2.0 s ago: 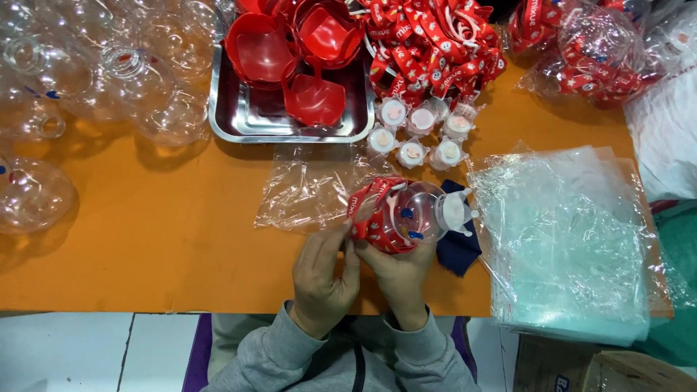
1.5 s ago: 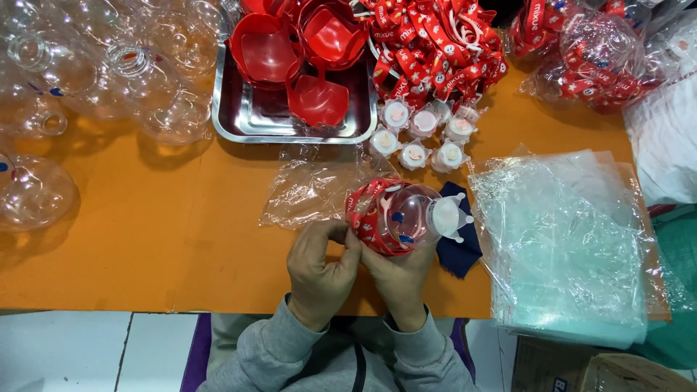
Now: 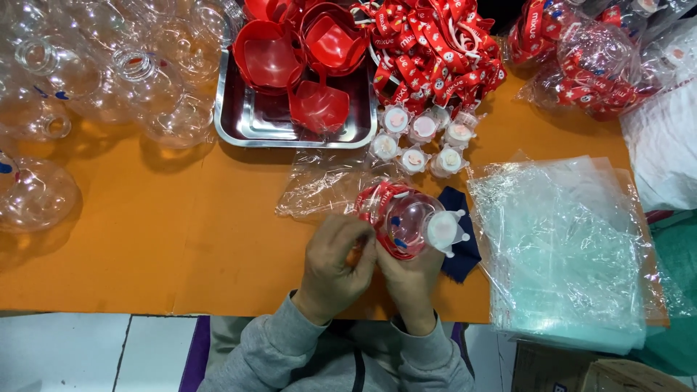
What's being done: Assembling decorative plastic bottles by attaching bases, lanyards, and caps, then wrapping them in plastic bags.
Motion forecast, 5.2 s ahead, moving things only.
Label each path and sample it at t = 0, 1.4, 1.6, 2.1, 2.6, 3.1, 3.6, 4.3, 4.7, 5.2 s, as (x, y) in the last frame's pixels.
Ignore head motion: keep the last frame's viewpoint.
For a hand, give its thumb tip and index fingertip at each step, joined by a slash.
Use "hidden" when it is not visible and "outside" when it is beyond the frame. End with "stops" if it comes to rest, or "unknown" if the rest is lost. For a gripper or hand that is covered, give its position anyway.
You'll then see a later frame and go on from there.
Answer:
clear plastic bag: (332, 187) (311, 179) (309, 182) (309, 176) (309, 180) (312, 182) (332, 183) (329, 190) (338, 191) (333, 199)
left hand: (375, 235)/(375, 232) (362, 229)/(360, 203) (370, 237)/(349, 202) (372, 249)/(354, 226) (365, 242)/(362, 227) (365, 246)/(364, 235) (372, 230)/(375, 224) (377, 244)/(378, 231) (386, 249)/(385, 237) (395, 258)/(397, 244)
right hand: (369, 233)/(407, 205) (396, 236)/(407, 200) (400, 236)/(408, 200) (394, 232)/(408, 200) (376, 241)/(393, 207) (373, 239)/(395, 205) (370, 231)/(413, 194) (382, 238)/(427, 198) (385, 233)/(429, 204) (390, 231)/(428, 200)

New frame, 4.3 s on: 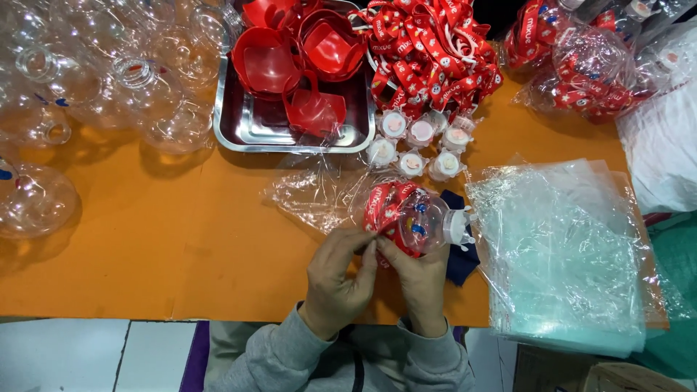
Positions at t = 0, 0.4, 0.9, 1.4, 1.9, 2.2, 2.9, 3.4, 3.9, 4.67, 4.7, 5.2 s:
clear snowman bottle with red lanyard and white crown cap: (407, 220) (414, 221) (414, 220) (384, 230) (375, 220) (375, 223) (371, 225) (383, 223) (381, 218) (381, 216) (381, 216) (372, 222)
clear plastic bag: (327, 194) (336, 194) (331, 203) (271, 216) (280, 213) (286, 218) (283, 214) (301, 196) (296, 195) (291, 198) (289, 198) (285, 228)
left hand: (375, 248)/(376, 235) (384, 252)/(383, 240) (393, 261)/(395, 247) (374, 298)/(371, 187) (366, 269)/(367, 172) (370, 278)/(365, 175) (377, 262)/(343, 193) (348, 268)/(337, 257) (359, 268)/(353, 249) (352, 246)/(348, 248) (352, 248)/(349, 249) (370, 267)/(368, 264)
right hand: (381, 241)/(425, 201) (383, 237)/(427, 207) (388, 234)/(426, 203) (365, 246)/(383, 203) (356, 244)/(373, 205) (366, 257)/(437, 166) (376, 244)/(411, 194) (385, 234)/(422, 211) (383, 228)/(427, 215) (376, 231)/(426, 217) (375, 232)/(426, 217) (365, 243)/(426, 223)

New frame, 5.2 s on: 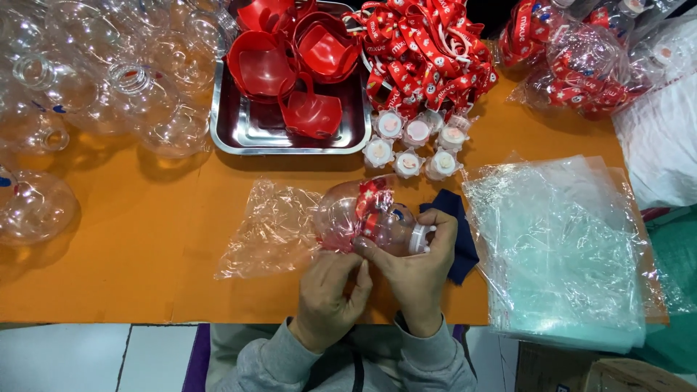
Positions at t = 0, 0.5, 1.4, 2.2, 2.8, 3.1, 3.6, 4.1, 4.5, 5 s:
clear snowman bottle with red lanyard and white crown cap: (368, 221) (368, 228) (376, 225) (378, 221) (390, 230) (389, 228) (389, 231) (379, 232) (369, 234) (369, 223)
clear plastic bag: (281, 229) (302, 262) (304, 266) (308, 276) (316, 285) (320, 285) (320, 285) (321, 286) (323, 294) (323, 295)
left hand: (366, 266)/(364, 263) (338, 292)/(325, 167) (376, 280)/(352, 189) (383, 273)/(352, 183) (393, 270)/(375, 194) (397, 276)/(373, 192) (398, 275)/(377, 197) (387, 290)/(374, 193) (370, 309)/(372, 184) (392, 251)/(378, 186)
right hand: (361, 243)/(421, 222) (363, 277)/(420, 218) (355, 244)/(424, 170) (390, 265)/(389, 235) (353, 290)/(355, 257) (436, 232)/(475, 191) (364, 257)/(460, 181) (352, 266)/(430, 165) (346, 268)/(386, 166) (374, 241)/(378, 175)

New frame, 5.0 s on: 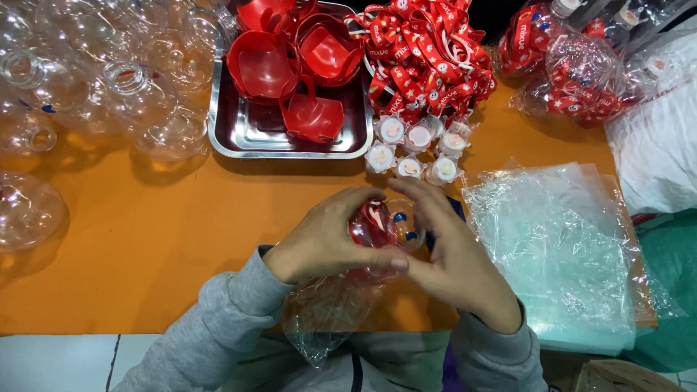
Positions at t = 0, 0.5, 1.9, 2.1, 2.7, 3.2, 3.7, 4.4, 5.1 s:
clear snowman bottle with red lanyard and white crown cap: (378, 232) (375, 225) (353, 242) (352, 241) (344, 239) (346, 234) (347, 275) (350, 248) (357, 233)
clear plastic bag: (330, 305) (334, 297) (348, 281) (346, 282) (343, 281) (350, 289) (350, 293) (350, 262) (343, 239)
left hand: (402, 262)/(384, 193) (394, 226)/(378, 206) (322, 228)/(332, 208) (315, 225)/(327, 208) (306, 241)/(314, 221) (309, 221)/(321, 204) (327, 241)/(329, 226) (324, 221)/(320, 211) (321, 239)/(311, 241)
right hand: (385, 252)/(387, 184) (376, 262)/(435, 202) (389, 257)/(384, 231) (387, 263)/(384, 229) (391, 245)/(386, 230) (401, 233)/(392, 218) (380, 241)/(366, 241) (391, 228)/(384, 209) (347, 252)/(365, 195)

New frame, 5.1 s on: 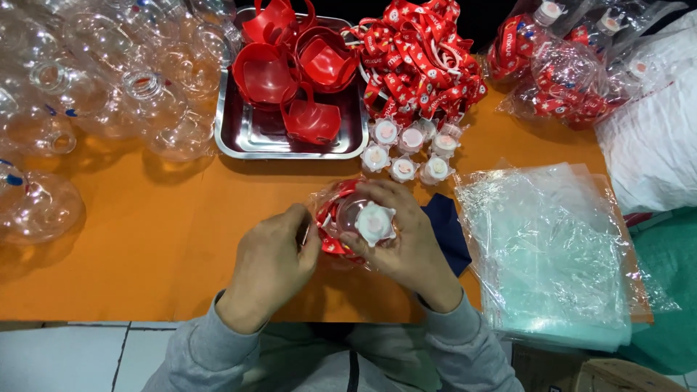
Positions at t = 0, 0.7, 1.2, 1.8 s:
clear snowman bottle with red lanyard and white crown cap: (351, 223) (395, 216) (395, 213) (405, 212)
clear plastic bag: (338, 229) (356, 209) (360, 208) (364, 205)
left hand: (317, 230)/(308, 232) (383, 227)/(363, 225) (378, 243)/(381, 241) (377, 250)/(373, 254)
right hand: (340, 239)/(357, 186) (391, 206)/(411, 177) (389, 235)/(411, 204) (422, 225)/(444, 211)

